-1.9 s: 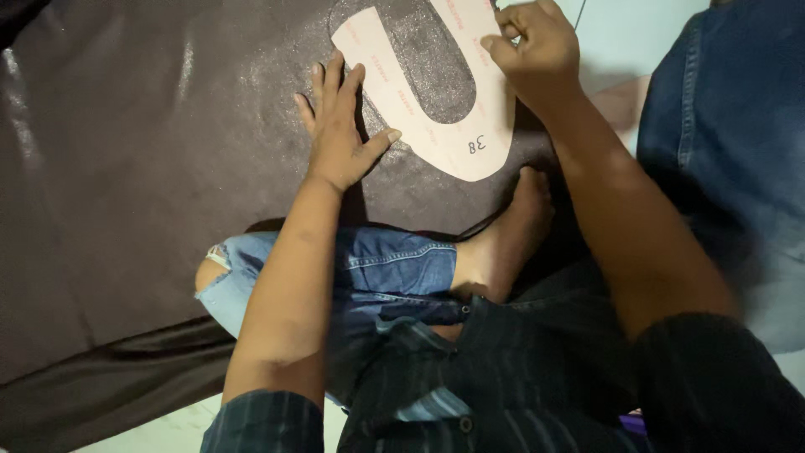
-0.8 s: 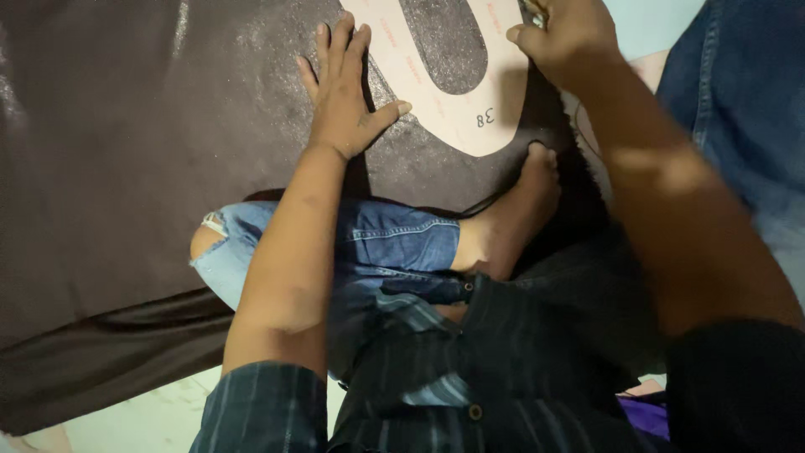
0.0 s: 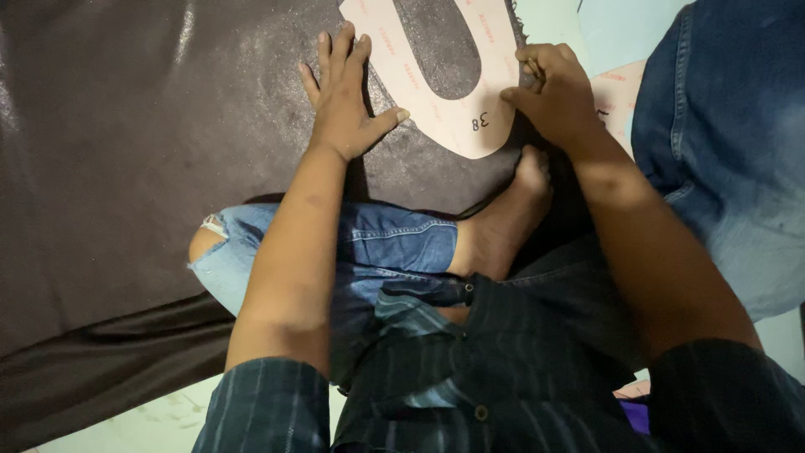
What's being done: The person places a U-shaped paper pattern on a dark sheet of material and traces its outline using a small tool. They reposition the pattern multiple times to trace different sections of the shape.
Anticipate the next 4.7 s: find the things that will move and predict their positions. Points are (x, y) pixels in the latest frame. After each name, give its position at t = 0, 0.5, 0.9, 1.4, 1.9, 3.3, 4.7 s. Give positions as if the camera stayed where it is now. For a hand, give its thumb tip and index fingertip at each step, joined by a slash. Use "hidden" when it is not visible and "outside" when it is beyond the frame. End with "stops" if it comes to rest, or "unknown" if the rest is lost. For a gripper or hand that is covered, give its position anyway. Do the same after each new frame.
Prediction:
left hand: (405, 119)/(362, 40) (368, 87)/(345, 38) (364, 72)/(338, 38) (398, 86)/(374, 40) (394, 86)/(376, 43) (411, 113)/(384, 47) (408, 116)/(379, 51)
right hand: (507, 96)/(521, 56) (504, 98)/(519, 58) (510, 93)/(526, 53) (515, 100)/(533, 60) (510, 101)/(529, 64) (514, 92)/(519, 65) (515, 106)/(515, 73)

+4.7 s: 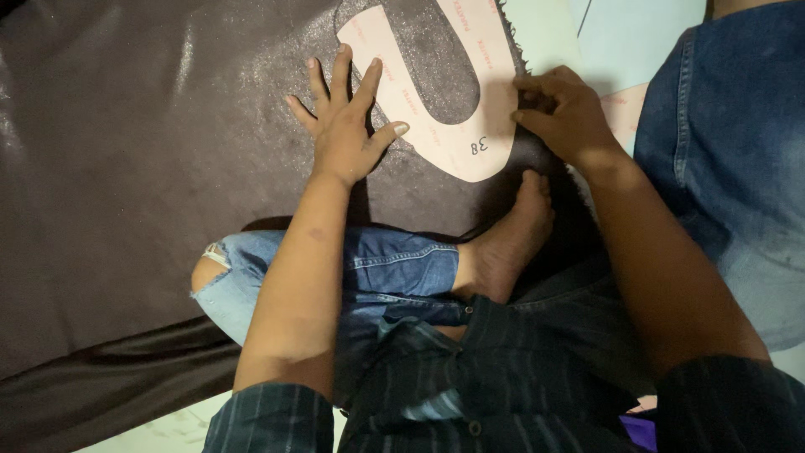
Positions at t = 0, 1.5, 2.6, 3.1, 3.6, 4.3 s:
small gold tracing pen: (531, 96) (541, 91) (536, 86) (520, 75) (511, 73) (523, 75)
right hand: (517, 117)/(517, 84) (527, 107)/(528, 83) (520, 104)/(525, 78) (505, 88)/(512, 60) (496, 89)/(500, 60) (507, 90)/(512, 60)

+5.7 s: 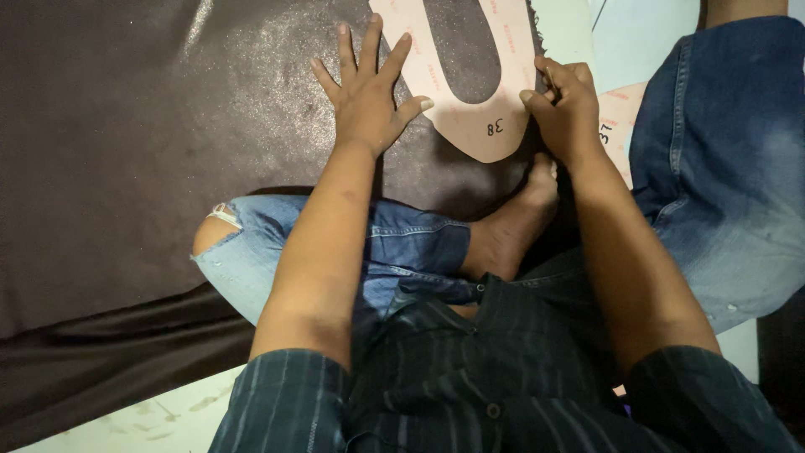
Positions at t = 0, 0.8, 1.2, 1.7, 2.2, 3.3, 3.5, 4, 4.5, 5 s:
small gold tracing pen: (546, 78) (530, 76) (531, 75) (535, 72) (545, 68) (452, 107) (455, 107) (449, 87) (437, 55) (432, 32)
left hand: (431, 110)/(409, 38) (415, 105)/(394, 39) (435, 130)/(408, 71) (444, 132)/(434, 87) (451, 130)/(448, 101) (491, 147)/(483, 155) (492, 154)/(485, 158) (499, 152)/(488, 156) (505, 156)/(494, 134) (504, 147)/(480, 117)
right hand: (525, 97)/(538, 61) (510, 97)/(523, 59) (510, 96)/(524, 58) (511, 91)/(524, 52) (518, 79)/(533, 50) (456, 106)/(458, 113) (453, 108)/(454, 115) (444, 94)/(445, 101) (433, 65)/(437, 71) (429, 43)/(430, 48)

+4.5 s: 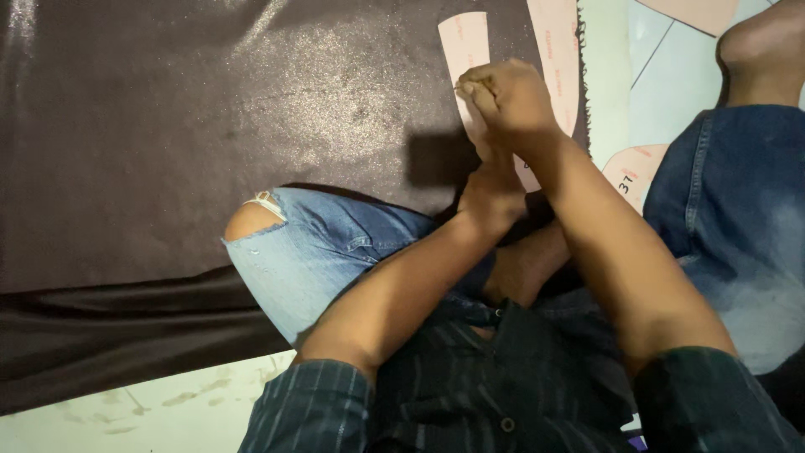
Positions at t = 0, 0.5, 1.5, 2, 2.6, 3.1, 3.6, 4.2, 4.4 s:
small gold tracing pen: (470, 83) (470, 61) (469, 51) (460, 33) (463, 28) (485, 21) (502, 19) (469, 30) (503, 19)
left hand: (512, 187)/(504, 165) (513, 179)/(493, 147) (509, 179)/(500, 159) (510, 177)/(503, 158) (511, 175)/(504, 159) (504, 172)/(499, 154) (504, 181)/(496, 158) stops
right hand: (466, 91)/(467, 98) (466, 71)/(465, 76) (461, 60)/(462, 59) (456, 40)/(457, 43) (464, 28)/(460, 25) (478, 19)/(477, 17) (499, 13)/(500, 14) (459, 30)/(460, 26) (498, 14)/(498, 13)

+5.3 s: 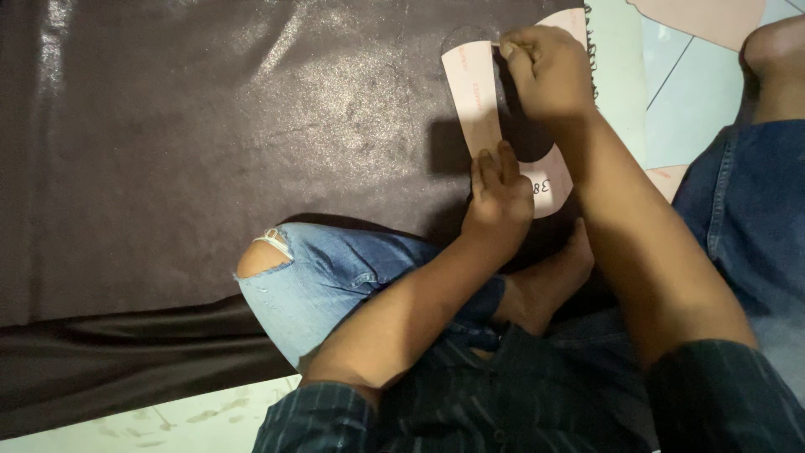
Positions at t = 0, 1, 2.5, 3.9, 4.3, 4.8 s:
small gold tracing pen: (513, 45) (507, 128) (535, 123) (537, 119) (533, 126) (539, 104)
left hand: (514, 191)/(504, 175) (505, 186)/(500, 171) (480, 182)/(475, 152) (485, 182)/(477, 170) (486, 184)/(477, 171) (483, 183)/(454, 127)
right hand: (511, 45)/(509, 42) (505, 122)/(507, 120) (529, 126)/(526, 129) (538, 113)/(537, 118) (533, 121)/(534, 125) (536, 103)/(530, 108)

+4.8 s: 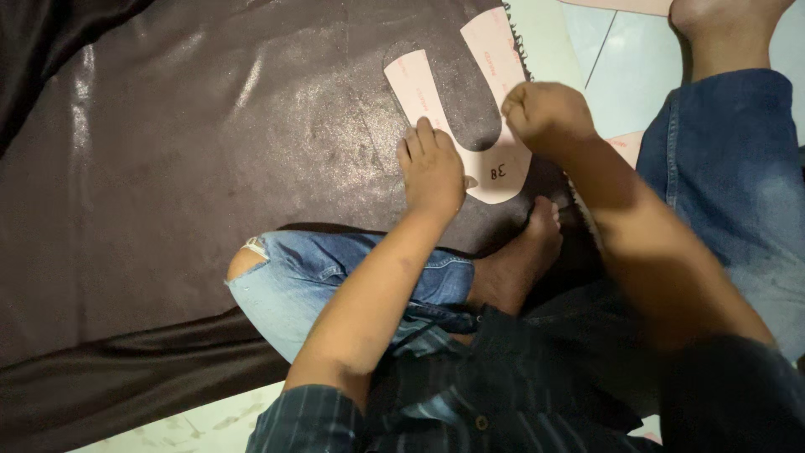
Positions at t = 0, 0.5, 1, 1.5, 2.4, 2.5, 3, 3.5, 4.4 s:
small gold tracing pen: (514, 101) (508, 93) (485, 46) (477, 33) (517, 121) (515, 119) (476, 28) (490, 18) (498, 14)
left hand: (473, 182)/(436, 135) (471, 184)/(439, 135) (471, 187)/(439, 142) (472, 190)/(438, 142) (473, 188)/(445, 121) (465, 178)/(447, 118) (453, 156)/(483, 93) (455, 154)/(487, 95) (457, 150)/(486, 96)
right hand: (510, 100)/(507, 106) (501, 92)/(502, 100) (481, 50)/(480, 51) (478, 38)/(477, 41) (514, 124)/(515, 123) (513, 121)/(513, 123) (473, 28)/(473, 28) (482, 19)/(484, 20) (491, 14)/(488, 18)

